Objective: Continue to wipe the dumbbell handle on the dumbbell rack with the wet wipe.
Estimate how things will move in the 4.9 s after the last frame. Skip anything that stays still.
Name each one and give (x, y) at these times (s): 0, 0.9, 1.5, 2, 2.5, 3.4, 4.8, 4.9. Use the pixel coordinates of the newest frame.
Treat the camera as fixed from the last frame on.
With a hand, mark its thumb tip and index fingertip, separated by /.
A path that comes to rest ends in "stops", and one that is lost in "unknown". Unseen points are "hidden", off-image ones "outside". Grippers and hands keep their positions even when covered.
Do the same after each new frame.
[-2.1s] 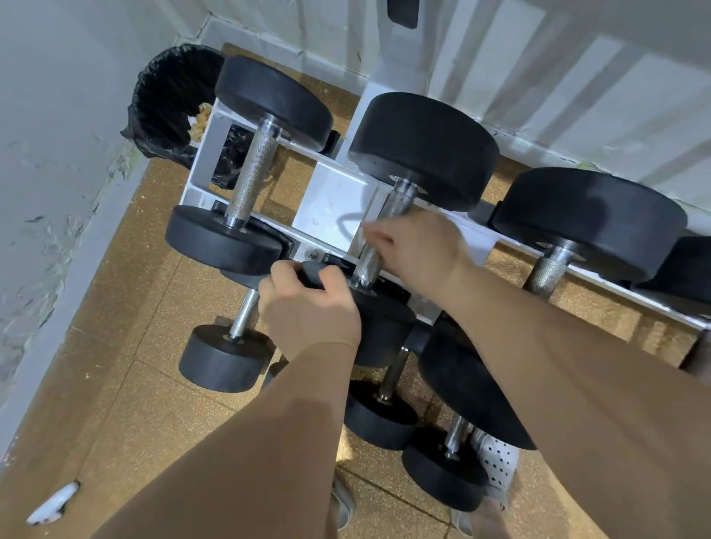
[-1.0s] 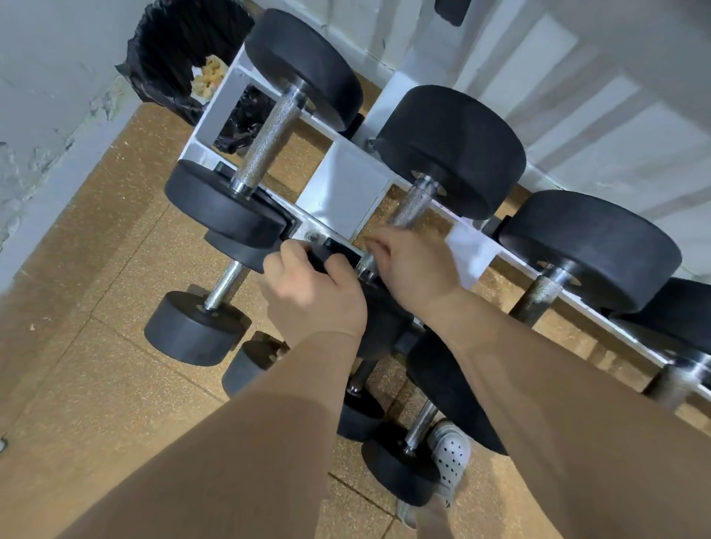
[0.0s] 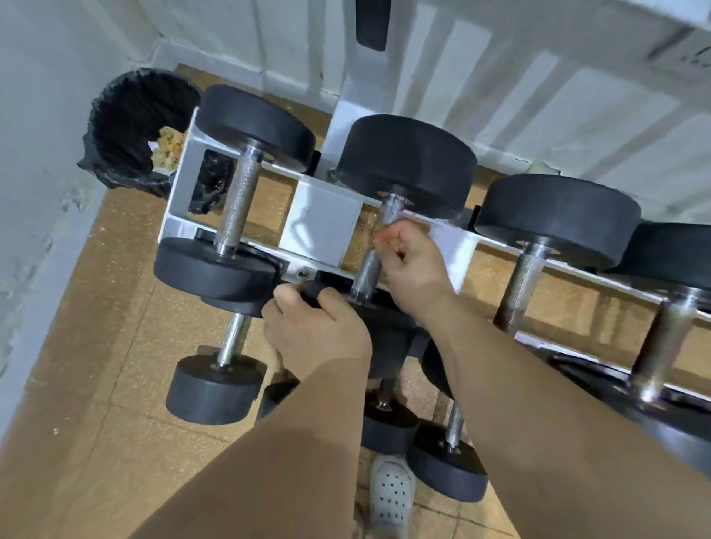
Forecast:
brown-stained crumpled wet wipe: (377, 233) (336, 277) (119, 250) (176, 232) (200, 204) (224, 182) (225, 199) (230, 187)
left hand: (319, 293)/(306, 293) (303, 288)/(301, 290) (104, 252)/(125, 266) (157, 237)/(173, 229) (176, 193)/(197, 181) (182, 228)/(173, 238) (178, 229)/(169, 242) (179, 230)/(167, 241)
right hand: (378, 242)/(374, 243) (346, 280)/(335, 279) (112, 271)/(120, 286) (209, 228)/(200, 216) (219, 188)/(217, 178) (232, 176)/(232, 178) (240, 195)/(237, 187) (239, 182)/(238, 172)

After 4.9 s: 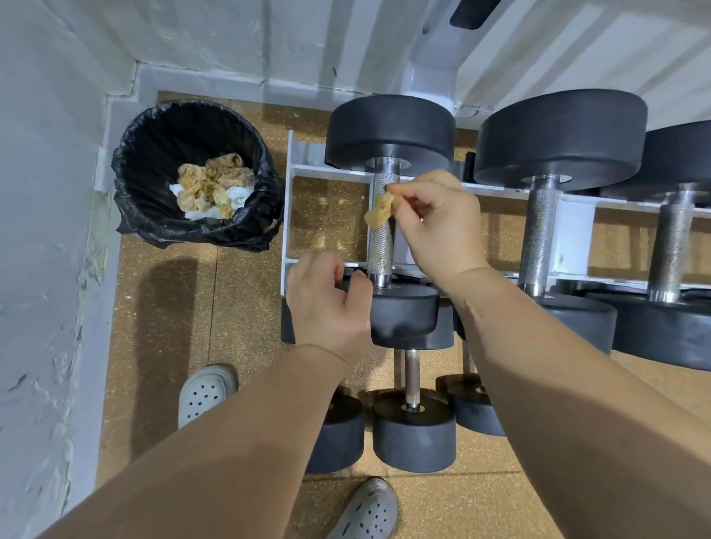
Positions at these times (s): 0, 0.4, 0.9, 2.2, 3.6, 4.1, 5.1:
brown-stained crumpled wet wipe: (380, 210) (382, 201) (364, 247) (360, 213) (374, 278) (391, 238) (387, 240)
left hand: (352, 272)/(339, 288) (354, 271)/(339, 290) (355, 272)/(340, 288) (356, 297)/(344, 293) (317, 267)/(327, 280) (330, 246)/(335, 257) (338, 252)/(343, 264)
right hand: (391, 202)/(386, 191) (388, 206)/(381, 208) (369, 245)/(363, 244) (361, 212)/(357, 210) (380, 268)/(368, 268) (391, 252)/(400, 255) (378, 231)/(398, 243)

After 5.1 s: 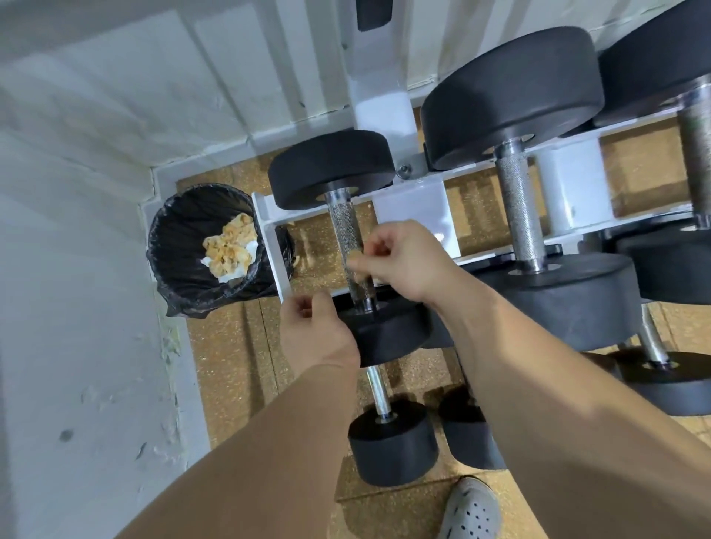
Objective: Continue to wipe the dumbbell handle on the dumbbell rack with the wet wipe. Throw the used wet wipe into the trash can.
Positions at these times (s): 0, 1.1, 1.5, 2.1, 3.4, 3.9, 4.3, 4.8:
brown-stained crumpled wet wipe: (357, 267) (340, 207) (358, 228) (298, 248) hidden hidden hidden hidden
left hand: (316, 292)/(323, 301) (312, 296)/(321, 306) (313, 296)/(319, 294) (288, 299)/(296, 304) unknown
right hand: (346, 260)/(369, 265) (333, 202)/(353, 220) (347, 225)/(364, 236) (294, 256)/(308, 259) unknown

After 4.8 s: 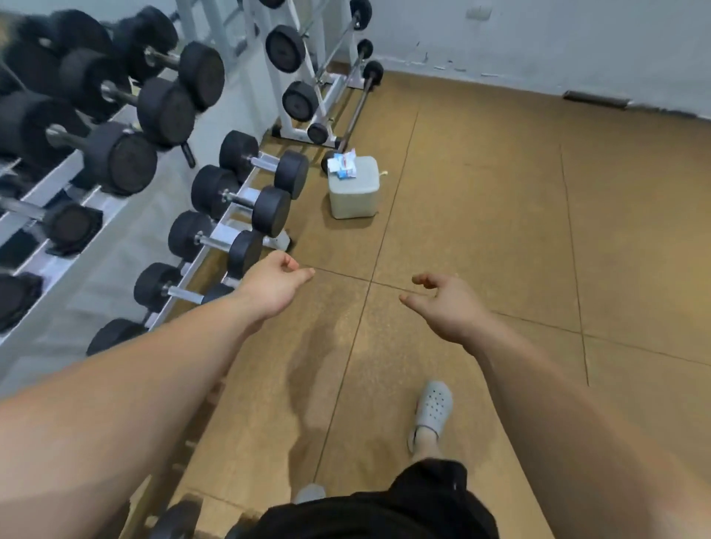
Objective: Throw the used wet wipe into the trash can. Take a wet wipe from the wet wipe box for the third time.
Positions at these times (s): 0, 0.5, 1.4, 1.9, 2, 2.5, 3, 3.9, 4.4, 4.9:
clean white wet wipe: hidden hidden hidden hidden hidden (351, 153) (362, 133) (344, 49) (312, 29) (304, 117)
blue and white wet wipe pack: (343, 165) (343, 165) (343, 165) (343, 165) (345, 162) (344, 164) (351, 160) (345, 120) (345, 120) hidden
left hand: (314, 265)/(300, 273) (372, 127)/(363, 139) (348, 89)/(343, 94) (349, 152)/(342, 154) (351, 158)/(344, 158) (353, 164)/(345, 161) (359, 164)/(353, 159) (340, 55)/(334, 49) (307, 28)/(308, 34) (301, 116)/(294, 123)
right hand: (401, 292)/(413, 279) (437, 137)/(439, 138) (367, 87)/(371, 95) (352, 149)/(354, 151) (353, 156)/(354, 157) (354, 152)/(356, 152) (366, 127)/(365, 128) (348, 44)/(348, 38) (306, 15)/(296, 15) (306, 113)/(294, 118)

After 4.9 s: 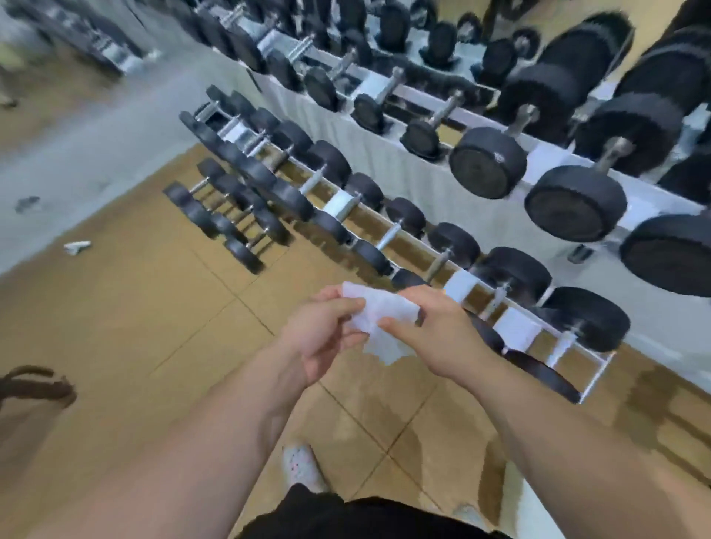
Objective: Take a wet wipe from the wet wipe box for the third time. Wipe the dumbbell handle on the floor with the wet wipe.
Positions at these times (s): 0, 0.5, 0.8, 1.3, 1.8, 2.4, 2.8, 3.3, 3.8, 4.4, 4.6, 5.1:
clean white wet wipe: (380, 318) (151, 216) (140, 154) (137, 120) (168, 157) (253, 226) (254, 231) (259, 236) (259, 235) (258, 232) (252, 239) (251, 238)
left hand: (364, 306)/(366, 297) (138, 219)/(140, 223) (120, 148)/(116, 148) (124, 121)/(116, 114) (161, 152)/(160, 150) (233, 226)/(232, 224) (233, 237)/(231, 235) (234, 240)/(233, 237) (236, 241)/(234, 237) (235, 246)/(230, 236) stops
right hand: (381, 320)/(391, 307) (152, 205)/(147, 204) (145, 145)/(142, 145) (145, 113)/(144, 109) (177, 154)/(174, 150) (257, 225)/(253, 223) (248, 234)/(252, 235) (258, 234)/(259, 232) (260, 230)/(262, 230) (259, 231)/(261, 231) (251, 239)/(253, 240) (252, 237)/(254, 240)

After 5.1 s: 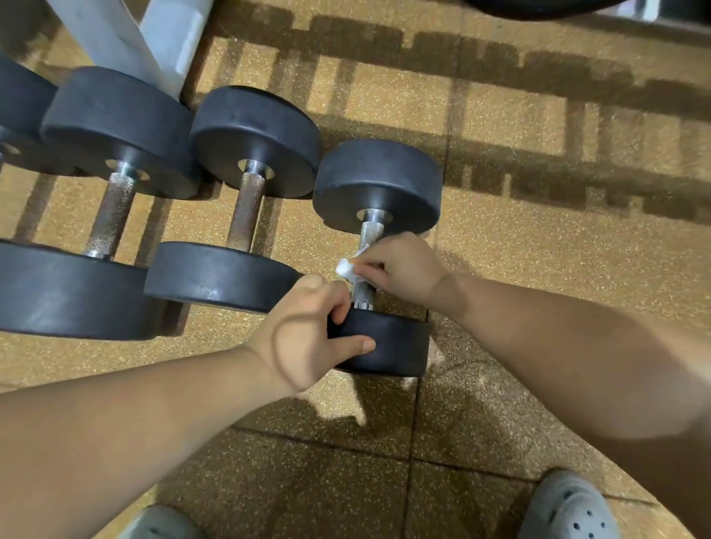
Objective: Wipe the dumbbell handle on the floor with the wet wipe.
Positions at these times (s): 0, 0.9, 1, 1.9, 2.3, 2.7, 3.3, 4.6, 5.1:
clean white wet wipe: (348, 269) (350, 271) (358, 230) (371, 244) (399, 264) (381, 257) (376, 278) stops
left hand: (368, 344)/(336, 322) (367, 344)/(336, 324) (369, 343)/(338, 322) (366, 344)/(335, 324) (346, 266)/(345, 308) (347, 267)/(339, 308) (346, 270)/(339, 308) (351, 276)/(337, 310) (352, 276)/(338, 310)
right hand: (355, 267)/(359, 272) (366, 260)/(379, 273) (373, 227)/(374, 243) (368, 247)/(378, 235) (408, 262)/(402, 263) (383, 258)/(381, 258) (368, 281)/(387, 292) (369, 293)/(384, 292) (372, 288)/(384, 289)

